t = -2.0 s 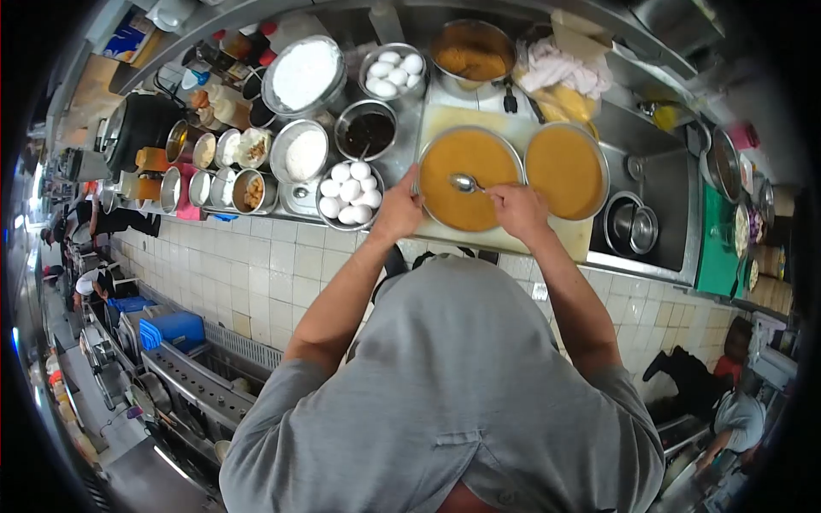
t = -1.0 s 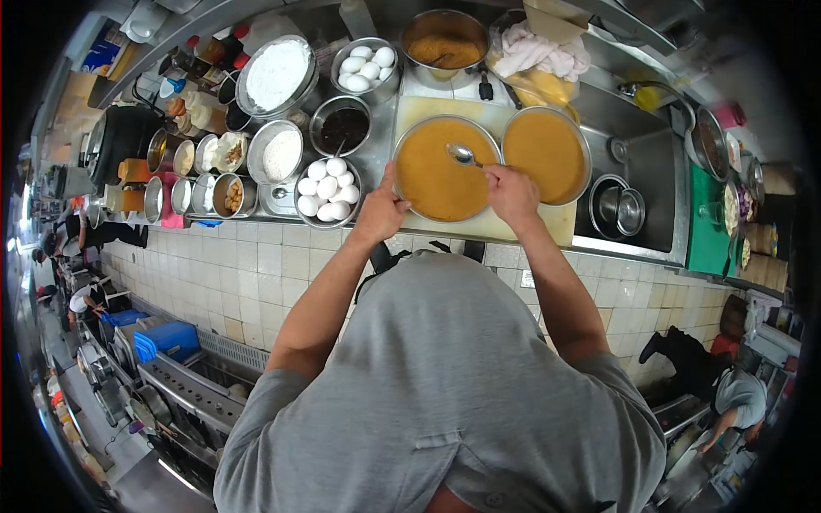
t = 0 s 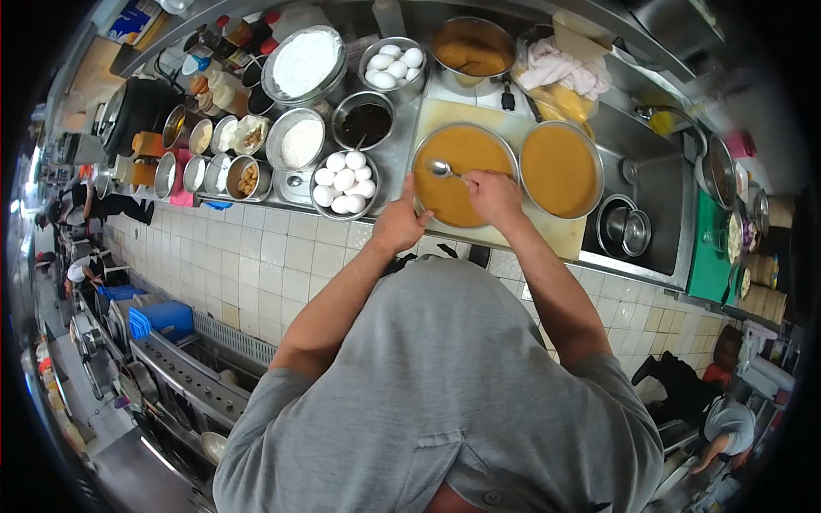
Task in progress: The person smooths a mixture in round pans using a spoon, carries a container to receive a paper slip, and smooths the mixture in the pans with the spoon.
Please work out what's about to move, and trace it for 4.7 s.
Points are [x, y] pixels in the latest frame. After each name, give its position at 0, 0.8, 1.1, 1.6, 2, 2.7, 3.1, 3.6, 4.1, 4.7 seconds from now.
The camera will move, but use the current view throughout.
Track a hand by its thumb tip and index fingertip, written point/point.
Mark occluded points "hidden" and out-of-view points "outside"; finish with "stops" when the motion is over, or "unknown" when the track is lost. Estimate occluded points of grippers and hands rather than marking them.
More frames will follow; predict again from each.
metal spoon: [449, 172] [454, 180] [450, 165] [483, 186] [475, 188] [500, 159] [503, 162] [493, 172] [444, 166] [459, 177]
left hand: [427, 215]/[401, 173] [422, 211]/[404, 170] [425, 213]/[405, 173] [417, 203]/[409, 173] [425, 216]/[402, 174] [424, 217]/[401, 176] [424, 216]/[401, 175] [423, 214]/[401, 173] [413, 206]/[402, 168] [421, 212]/[403, 174]
right hand: [475, 180]/[472, 177] [478, 197]/[469, 195] [469, 186]/[461, 182] [508, 198]/[501, 196] [509, 193]/[501, 188] [521, 180]/[514, 171] [520, 183]/[514, 175] [509, 197]/[501, 191] [461, 190]/[452, 182] [480, 200]/[472, 192]

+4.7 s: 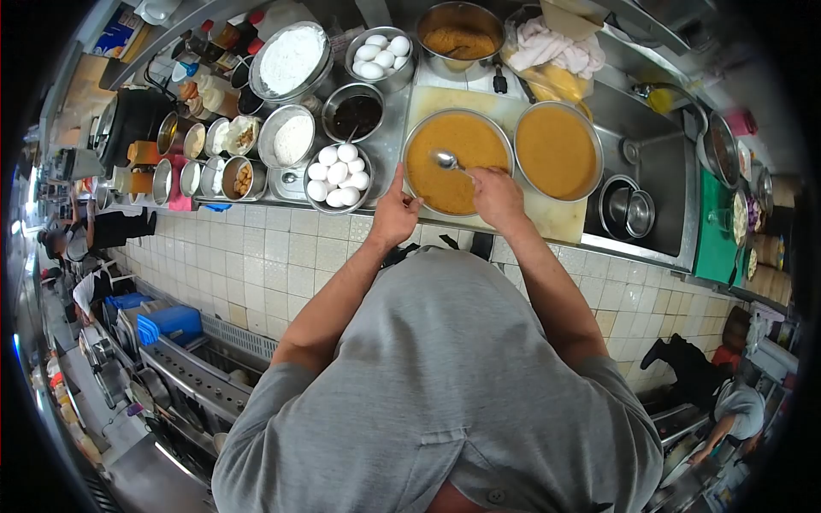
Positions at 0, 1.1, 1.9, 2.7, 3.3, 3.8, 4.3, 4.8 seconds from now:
metal spoon: [453, 163] [450, 151] [451, 184] [475, 168] [449, 161] [492, 130] [463, 176] [490, 130]
right hand: [476, 185]/[467, 178] [470, 174]/[463, 168] [481, 186]/[477, 182] [494, 184]/[491, 184] [480, 155]/[475, 155] [510, 142]/[507, 139] [492, 179]/[486, 175] [509, 147]/[503, 143]

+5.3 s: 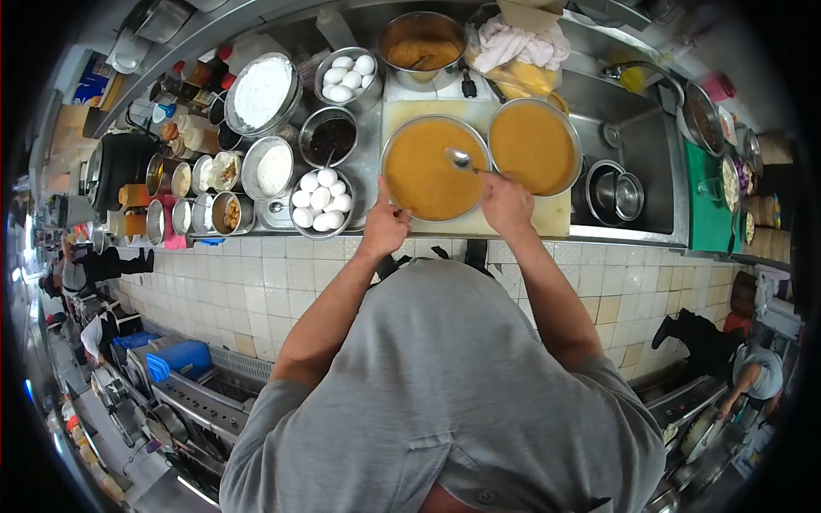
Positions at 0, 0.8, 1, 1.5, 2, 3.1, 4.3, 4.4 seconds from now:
metal spoon: [466, 163] [417, 189] [410, 171] [434, 182] [437, 200] [429, 185] [405, 175] [410, 199]
left hand: [405, 213]/[374, 179] [405, 213]/[374, 180] [401, 209]/[375, 173] [396, 207]/[374, 177] [383, 188]/[370, 158] [404, 215]/[375, 185] [392, 205]/[376, 173] [392, 204]/[376, 173]
right hand: [481, 193]/[472, 187] [447, 192]/[439, 186] [436, 187]/[428, 183] [460, 188]/[455, 186] [460, 186]/[454, 186] [457, 187]/[451, 178] [425, 199]/[422, 199] [433, 211]/[430, 212]

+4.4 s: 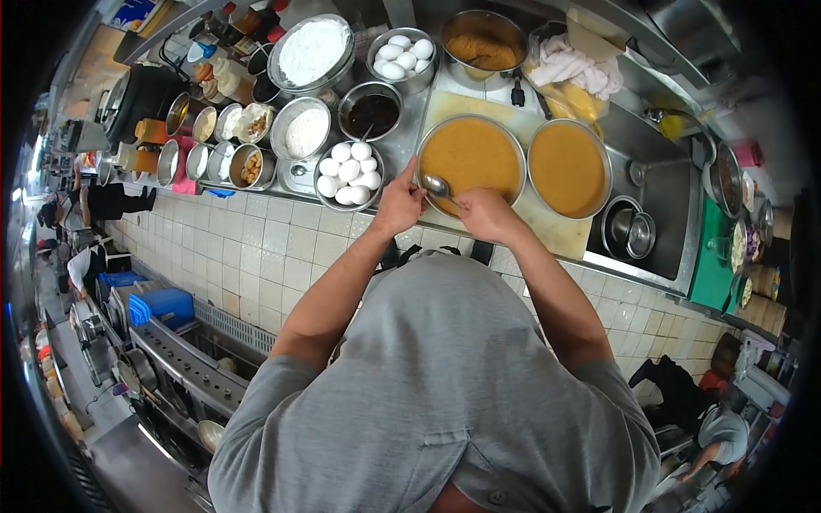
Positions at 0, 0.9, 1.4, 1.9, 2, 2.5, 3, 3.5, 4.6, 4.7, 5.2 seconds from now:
metal spoon: [443, 191] [472, 209] [452, 161] [499, 148] [503, 151] [519, 181] [510, 167] [461, 178] [500, 173] [485, 174] [448, 173]
left hand: [423, 192]/[412, 158] [412, 172]/[423, 140] [416, 165]/[427, 135] [419, 185]/[422, 152] [422, 189]/[415, 155] [441, 208]/[411, 187] [418, 168]/[419, 142] [429, 201]/[413, 165] [423, 152]/[434, 134] [420, 156]/[428, 136] [418, 192]/[413, 160]
right hand: [463, 208]/[460, 208] [501, 212]/[488, 211] [483, 162]/[472, 160] [518, 167]/[511, 160] [520, 172]/[514, 165] [525, 209]/[521, 200] [523, 198]/[517, 188] [483, 200]/[472, 187] [516, 195]/[507, 192] [507, 193]/[499, 189] [473, 190]/[462, 184]

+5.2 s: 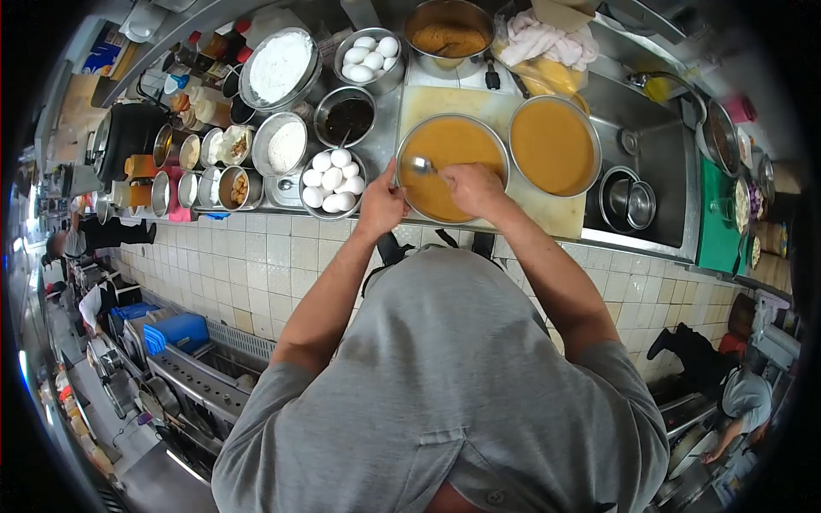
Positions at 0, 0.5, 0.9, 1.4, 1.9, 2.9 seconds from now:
metal spoon: [428, 168] [455, 188] [429, 169] [479, 202] [454, 137] [436, 181]
left hand: [402, 191]/[392, 160] [398, 167]/[395, 144] [399, 179]/[393, 151] [410, 135]/[419, 122] [401, 154]/[405, 138] [413, 209]/[392, 170]
right hand: [456, 181]/[445, 177] [487, 179]/[480, 176] [454, 177]/[446, 175] [502, 184]/[496, 188] [476, 145]/[470, 139] [460, 193]/[455, 189]

